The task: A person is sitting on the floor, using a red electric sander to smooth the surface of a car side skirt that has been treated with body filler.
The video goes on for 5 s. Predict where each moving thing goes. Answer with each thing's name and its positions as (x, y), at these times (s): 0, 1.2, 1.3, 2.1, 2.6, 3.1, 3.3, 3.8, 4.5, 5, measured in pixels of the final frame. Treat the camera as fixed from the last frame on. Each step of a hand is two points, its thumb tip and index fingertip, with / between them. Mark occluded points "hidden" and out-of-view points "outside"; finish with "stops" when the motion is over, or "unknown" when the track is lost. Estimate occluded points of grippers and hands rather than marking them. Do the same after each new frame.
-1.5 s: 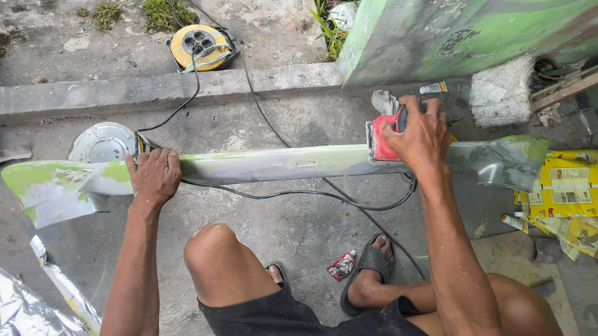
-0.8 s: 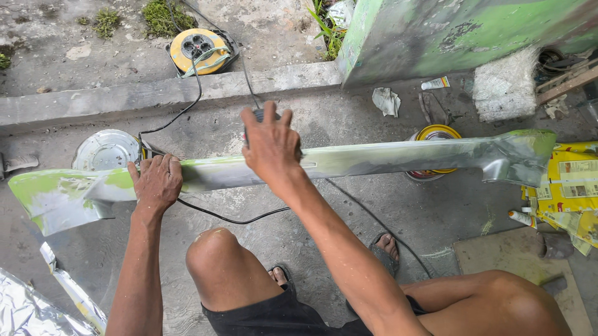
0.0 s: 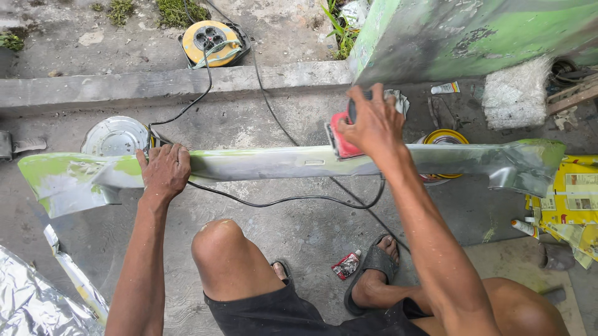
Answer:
red electric sander: (349, 132) (319, 124) (334, 125) (297, 132) (311, 132) (368, 139) (338, 135) (253, 140) (359, 130) (376, 136)
right hand: (346, 124)/(351, 99) (311, 118)/(314, 93) (326, 116)/(331, 91) (288, 124)/(289, 101) (302, 125)/(306, 104) (363, 132)/(368, 107) (330, 131)/(333, 106) (240, 132)/(234, 108) (353, 121)/(356, 97) (371, 128)/(375, 104)

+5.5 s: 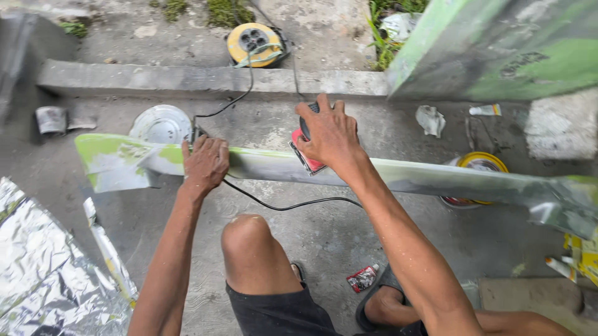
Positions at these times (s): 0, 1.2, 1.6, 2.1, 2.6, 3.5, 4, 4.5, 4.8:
red electric sander: (311, 143) (221, 138) (289, 139) (231, 140) (204, 140) (259, 140) (185, 142) (200, 142) (251, 143)
left hand: (225, 144)/(225, 148) (175, 145)/(181, 138) (178, 146)/(184, 141) (176, 144)/(182, 139) (175, 144)/(178, 134) (175, 146)/(181, 140) (161, 149)/(158, 128) (166, 156)/(174, 135) (175, 148)/(181, 141)
right hand: (301, 141)/(301, 116) (206, 134)/(202, 110) (279, 135)/(282, 109) (218, 136)/(216, 112) (192, 134)/(185, 111) (245, 137)/(247, 112) (166, 135)/(165, 113) (187, 135)/(186, 113) (239, 140)/(242, 114)

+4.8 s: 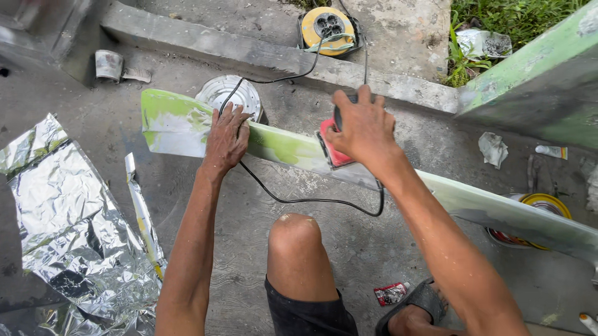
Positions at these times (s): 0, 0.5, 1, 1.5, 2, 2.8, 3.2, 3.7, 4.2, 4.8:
red electric sander: (340, 138) (374, 146) (289, 126) (314, 128) (395, 151) (340, 137) (409, 151) (396, 153) (295, 127) (229, 109)
left hand: (247, 124)/(252, 118) (247, 130)/(250, 115) (246, 128)/(251, 113) (245, 128)/(250, 113) (245, 129)/(248, 114) (247, 128)/(249, 115) (248, 129)/(248, 114) (248, 131)/(248, 115) (243, 129)/(243, 108) (209, 113)/(211, 96)
right hand: (330, 132)/(338, 106) (368, 137)/(377, 110) (278, 114)/(283, 92) (303, 116)/(309, 89) (392, 143)/(403, 117) (330, 124)/(339, 102) (402, 136)/(415, 114) (393, 145)/(406, 120) (281, 114)/(291, 89) (213, 97)/(215, 74)

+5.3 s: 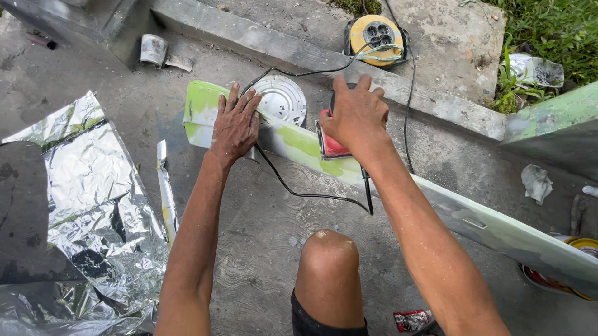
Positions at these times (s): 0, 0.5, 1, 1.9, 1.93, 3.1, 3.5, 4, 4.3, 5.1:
red electric sander: (337, 131) (305, 119) (334, 130) (395, 155) (388, 154) (411, 160) (419, 162) (340, 134) (300, 119) (358, 142)
right hand: (327, 116)/(341, 90) (294, 104)/(306, 81) (325, 117)/(339, 92) (387, 150)/(407, 128) (381, 147)/(400, 125) (401, 153)/(422, 130) (416, 153)/(432, 132) (329, 120)/(343, 99) (286, 105)/(297, 81) (353, 130)/(366, 111)

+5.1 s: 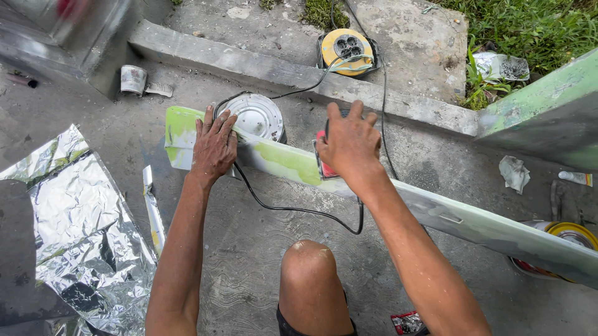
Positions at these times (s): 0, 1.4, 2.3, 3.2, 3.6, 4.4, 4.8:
red electric sander: (331, 151) (266, 130) (379, 163) (303, 142) (288, 134) (381, 163) (439, 181)
left hand: (233, 134)/(237, 117) (234, 133)/(238, 117) (232, 134)/(237, 117) (233, 133)/(237, 116) (233, 133)/(238, 116) (232, 134)/(235, 118) (269, 149)/(268, 129)
right hand: (324, 140)/(334, 121) (251, 119)/(262, 92) (375, 156)/(391, 134) (292, 127)/(303, 105) (275, 118)/(286, 97) (372, 150)/(389, 130) (436, 170)/(457, 148)

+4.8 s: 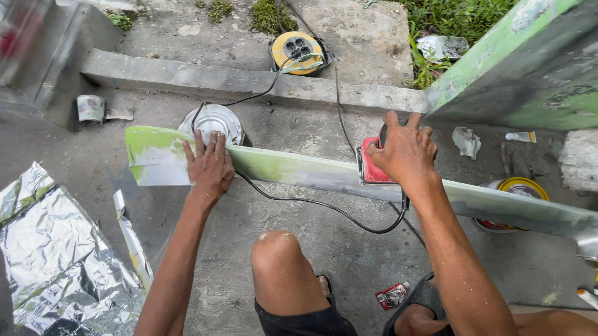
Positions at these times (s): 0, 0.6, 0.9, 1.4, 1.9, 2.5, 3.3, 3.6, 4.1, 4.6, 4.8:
red electric sander: (378, 157) (446, 172) (481, 182) (492, 182) (533, 192) outside (487, 181) (451, 165) (519, 189) (538, 199) (511, 206)
left hand: (225, 154)/(223, 136) (359, 189)/(351, 162) (401, 204)/(397, 173) (382, 191)/(357, 162) (467, 217)/(453, 181) (499, 222)/(501, 189) (369, 182)/(348, 156) (366, 173)/(339, 155) (369, 175)/(342, 156) (367, 175)/(349, 160) (385, 168)/(373, 167)
right hand: (374, 147)/(389, 124) (445, 161)/(464, 140) (479, 164)/(504, 152) (493, 170)/(516, 154) (532, 184)/(551, 165) outside (479, 171)/(497, 151) (438, 167)/(450, 148) (517, 177)/(538, 162) (542, 194)/(572, 174) (504, 203)/(554, 194)

